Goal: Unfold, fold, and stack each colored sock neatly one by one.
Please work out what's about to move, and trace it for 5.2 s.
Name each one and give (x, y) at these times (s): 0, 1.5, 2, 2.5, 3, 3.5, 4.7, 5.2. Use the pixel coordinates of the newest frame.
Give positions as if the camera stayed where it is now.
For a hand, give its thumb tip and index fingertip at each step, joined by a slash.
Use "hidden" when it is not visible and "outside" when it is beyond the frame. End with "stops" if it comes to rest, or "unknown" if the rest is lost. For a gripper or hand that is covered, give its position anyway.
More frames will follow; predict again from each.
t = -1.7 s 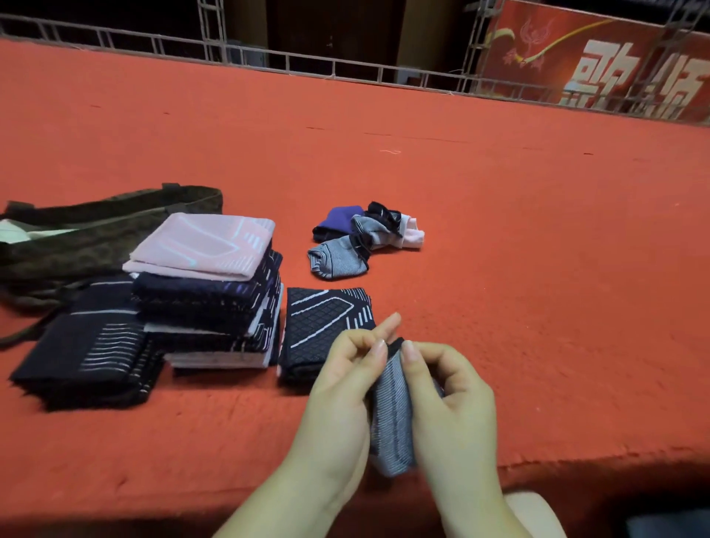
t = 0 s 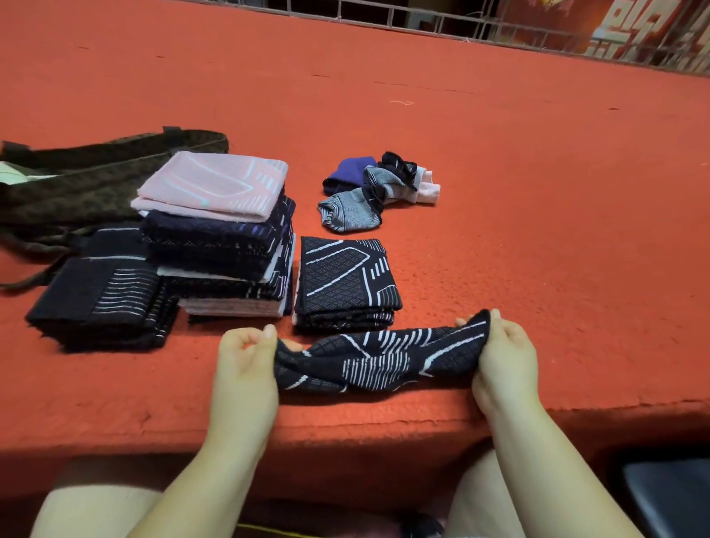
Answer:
black sock with white lines: (383, 358) (394, 422) (399, 395) (412, 414) (410, 388) (365, 422) (350, 393) (343, 398)
left hand: (264, 321)/(272, 336) (349, 404)/(328, 390) (310, 399)/(313, 332) (327, 433)/(349, 374) (310, 344)/(321, 347) (341, 372)/(337, 338) (332, 403)/(317, 369) (286, 434)/(289, 399)
right hand: (498, 309)/(477, 318) (441, 366)/(453, 370) (482, 314)/(477, 331) (483, 322)/(485, 321) (498, 313)/(496, 329) (354, 377)/(352, 366) (351, 397)/(355, 345) (344, 419)/(359, 353)

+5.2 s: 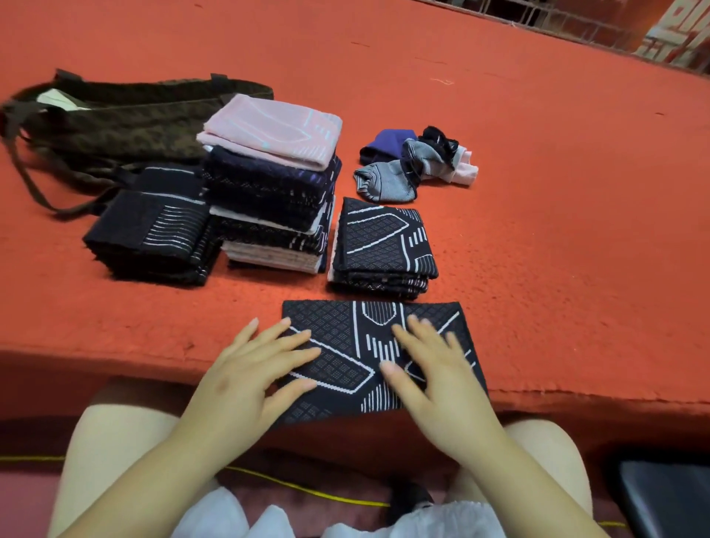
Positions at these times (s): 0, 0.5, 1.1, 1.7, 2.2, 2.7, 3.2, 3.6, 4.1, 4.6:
black sock with white lines: (375, 353) (372, 347) (346, 355) (411, 366) (416, 382) (422, 334) (430, 234) (397, 222) (405, 217) (393, 228)
left hand: (321, 376)/(321, 349) (300, 427)/(316, 389) (293, 366)/(293, 328) (390, 324)/(391, 311) (416, 363)/(412, 351) (444, 293)/(447, 306) (400, 225)/(390, 177) (383, 241)/(380, 173) unknown
right hand: (379, 369)/(390, 315) (314, 429)/(317, 360) (338, 373)/(340, 380) (435, 365)/(459, 330) (426, 369)/(443, 347) (425, 328)/(459, 325) (465, 241)/(454, 240) (410, 200)/(420, 195) (399, 217)/(413, 179) (400, 235)/(400, 206)

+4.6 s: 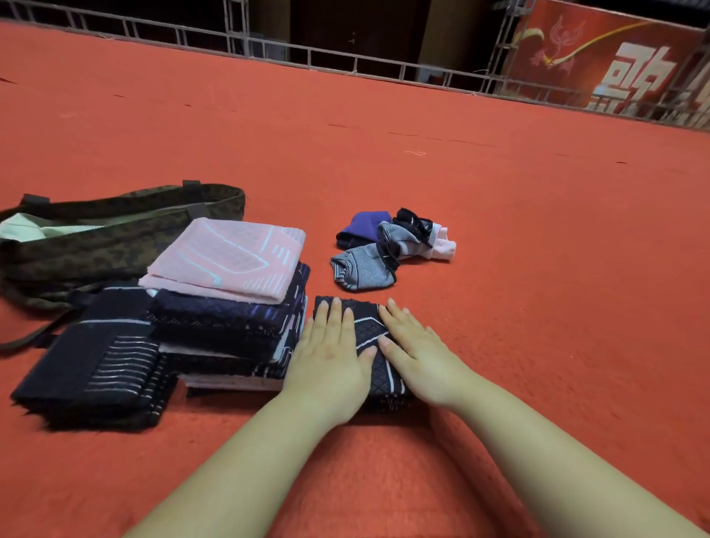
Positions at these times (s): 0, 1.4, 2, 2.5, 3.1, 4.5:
black sock with grey striped lining: (363, 267) (381, 259) (375, 266) (437, 262) (415, 439) outside
left hand: (367, 339)/(345, 295) (378, 260)/(354, 236) (364, 258)/(352, 259) (423, 244)/(398, 216) (401, 482)/(374, 380) (353, 479)/(370, 462)
right hand: (380, 337)/(378, 302) (393, 287)/(405, 273) (389, 268)/(393, 272) (464, 271)/(462, 274) (471, 431)/(437, 383) (392, 450)/(376, 474)

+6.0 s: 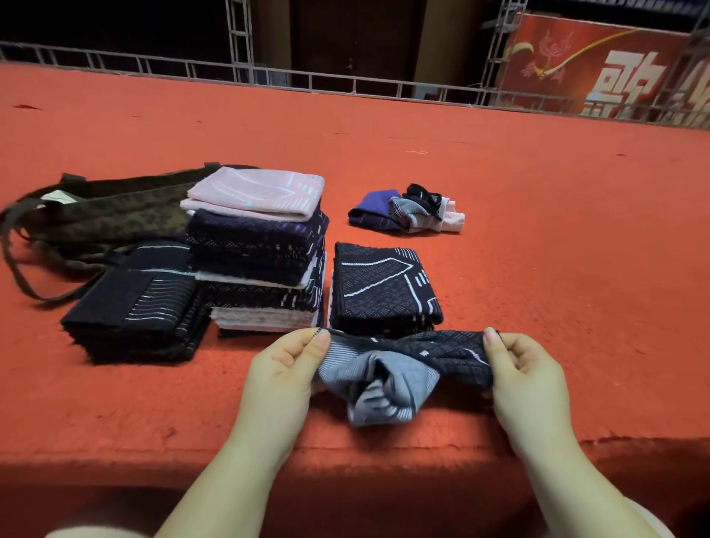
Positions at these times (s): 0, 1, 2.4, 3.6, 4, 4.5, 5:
black sock with grey striped lining: (399, 372) (413, 371) (403, 402) (418, 409) (384, 402) (409, 413) (441, 458)
left hand: (328, 337)/(346, 335) (326, 332)/(343, 343) (427, 422)/(394, 377) (334, 389)/(329, 381) (317, 360)/(299, 381) (427, 450)/(391, 391) (404, 393)/(392, 359)
right hand: (487, 329)/(477, 350) (514, 331)/(504, 347) (428, 380)/(415, 382) (484, 333)/(502, 393) (402, 385)/(403, 371) (422, 398)/(418, 403) (469, 382)/(464, 411)

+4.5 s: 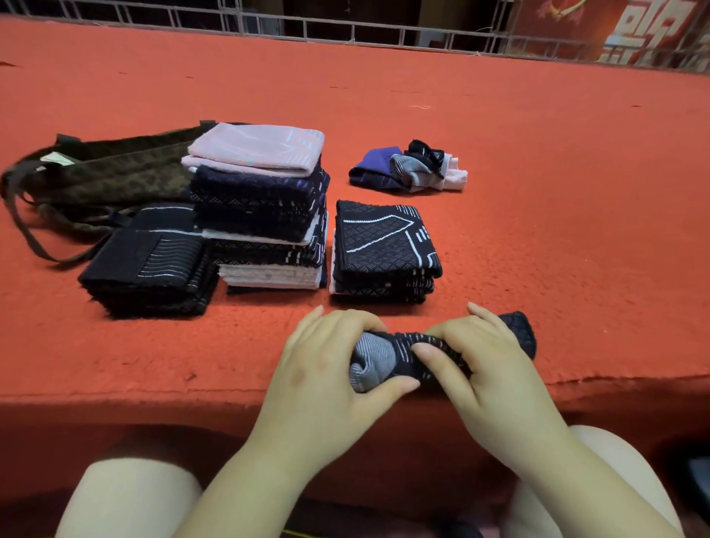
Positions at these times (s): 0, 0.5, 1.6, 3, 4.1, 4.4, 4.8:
black sock with grey striped lining: (408, 355) (436, 390) (406, 395) (405, 359) (459, 367) stops
left hand: (424, 384)/(392, 336) (403, 333)/(392, 304) (341, 310)/(356, 319) (310, 399)/(313, 375) (431, 326)/(425, 316) (425, 331)/(422, 317) (429, 333)/(417, 317)
right hand: (420, 342)/(417, 347) (463, 324)/(459, 352) (446, 381)/(459, 359) (350, 432)/(354, 354) (470, 356)/(494, 323) (477, 354)/(494, 319) (494, 343)/(500, 321)

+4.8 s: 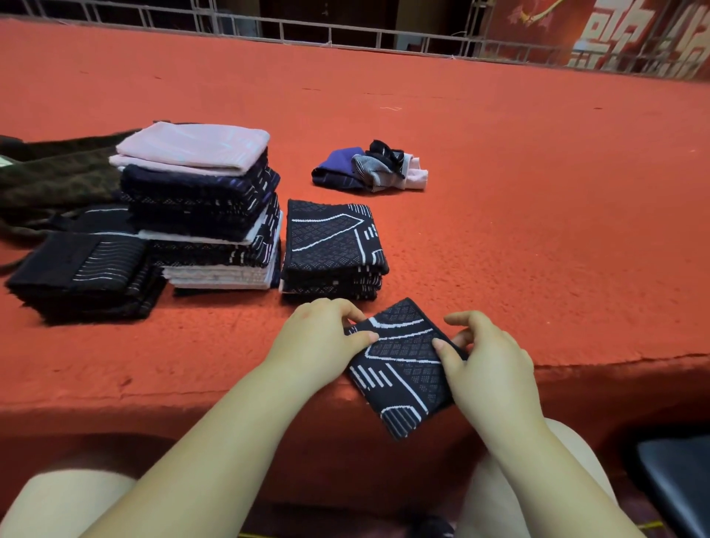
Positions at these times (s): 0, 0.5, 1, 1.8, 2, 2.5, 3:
black sock with grey striped lining: (403, 366) (400, 382) (355, 394) (362, 242) (349, 224) (330, 217) (338, 234)
left hand: (375, 329)/(365, 313) (396, 366)/(377, 358) (352, 347)/(367, 350) (307, 264)/(294, 196) (304, 249)/(307, 194) (318, 242)/(298, 194) (339, 238)/(319, 206)
right hand: (437, 336)/(443, 315) (416, 353)/(430, 357) (364, 377)/(390, 368) (395, 212)/(401, 203) (371, 195)/(382, 186) (341, 201)/(368, 159) (347, 231)/(361, 192)

